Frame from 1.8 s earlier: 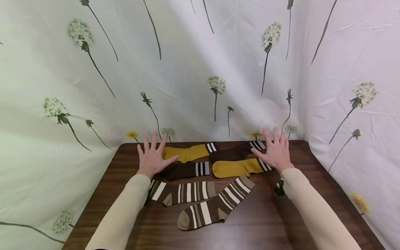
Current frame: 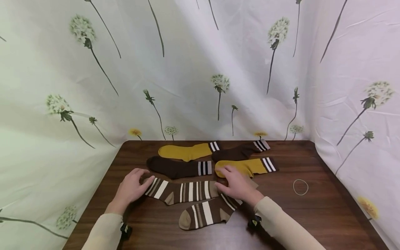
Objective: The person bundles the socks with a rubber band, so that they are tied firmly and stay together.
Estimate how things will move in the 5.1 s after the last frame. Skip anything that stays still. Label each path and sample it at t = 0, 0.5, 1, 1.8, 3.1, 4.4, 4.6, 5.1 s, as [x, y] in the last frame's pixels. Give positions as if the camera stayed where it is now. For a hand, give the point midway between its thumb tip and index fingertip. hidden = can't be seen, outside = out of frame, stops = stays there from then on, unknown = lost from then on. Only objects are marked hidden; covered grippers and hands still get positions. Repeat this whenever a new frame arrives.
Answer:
brown and white striped sock: [180, 192] [180, 192] [179, 192] [180, 192] [180, 188] [212, 188] [215, 191] [220, 199]
left hand: [144, 175] [142, 187] [137, 186] [140, 189] [143, 189] [167, 197] [170, 202] [175, 213]
right hand: [207, 176] [203, 184] [202, 186] [201, 188] [205, 183] [238, 168] [241, 169] [245, 173]

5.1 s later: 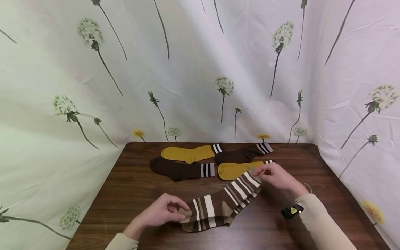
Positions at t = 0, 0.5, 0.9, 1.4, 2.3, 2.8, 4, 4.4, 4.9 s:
brown and white striped sock: [224, 201] [223, 207] [223, 207] [223, 206] [216, 194] [212, 189] [210, 183] stops
brown and white striped sock: [225, 218] [224, 218] [224, 217] [223, 217] [215, 204] [210, 198] [209, 192] [209, 191] hidden
left hand: [178, 214] [180, 225] [180, 225] [179, 220] [173, 196] [170, 185] [169, 179] [170, 177] [173, 170]
right hand: [248, 176] [246, 183] [246, 185] [245, 187] [243, 186] [240, 184] [236, 178] [236, 177] [244, 173]

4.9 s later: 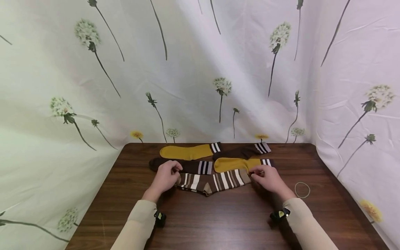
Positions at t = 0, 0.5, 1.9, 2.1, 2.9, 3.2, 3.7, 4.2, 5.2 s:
mustard yellow sock: [244, 164] [244, 164] [245, 165] [245, 166] [246, 160] [241, 156] [226, 170] [219, 174] [213, 177]
left hand: [172, 171] [191, 168] [210, 166] [210, 165] [210, 157] [205, 154] [188, 159] [178, 165] [171, 171]
right hand: [243, 173] [256, 166] [261, 168] [261, 168] [266, 159] [263, 152] [246, 154] [240, 159] [238, 167]

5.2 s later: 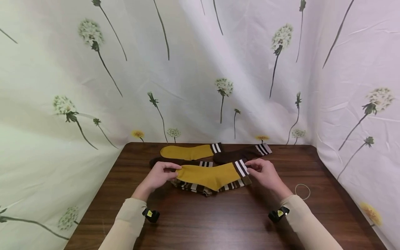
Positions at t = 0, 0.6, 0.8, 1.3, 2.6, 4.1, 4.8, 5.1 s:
left hand: [172, 171] [173, 174] [174, 174] [174, 175] [173, 178] [173, 179] [164, 165] [163, 158]
right hand: [238, 167] [238, 172] [238, 174] [237, 177] [239, 180] [238, 180] [230, 166] [223, 160]

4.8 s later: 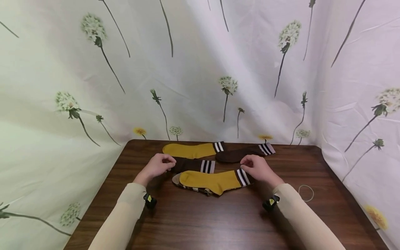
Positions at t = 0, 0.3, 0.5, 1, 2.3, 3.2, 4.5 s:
left hand: [167, 163] [165, 156] [164, 154] [164, 152] [164, 153] [162, 151] [160, 148]
right hand: [233, 165] [225, 159] [221, 156] [216, 151] [214, 151] [214, 151] [218, 142]

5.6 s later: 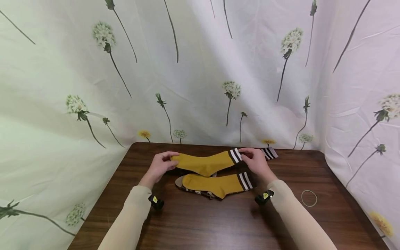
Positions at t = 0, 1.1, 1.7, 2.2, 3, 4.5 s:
mustard yellow sock: [207, 165] [216, 171] [218, 180] [219, 186] stops
left hand: [171, 158] [174, 165] [177, 172] [179, 175] [177, 176] [176, 178]
right hand: [232, 153] [244, 163] [248, 168] [249, 172] [245, 176] [246, 180]

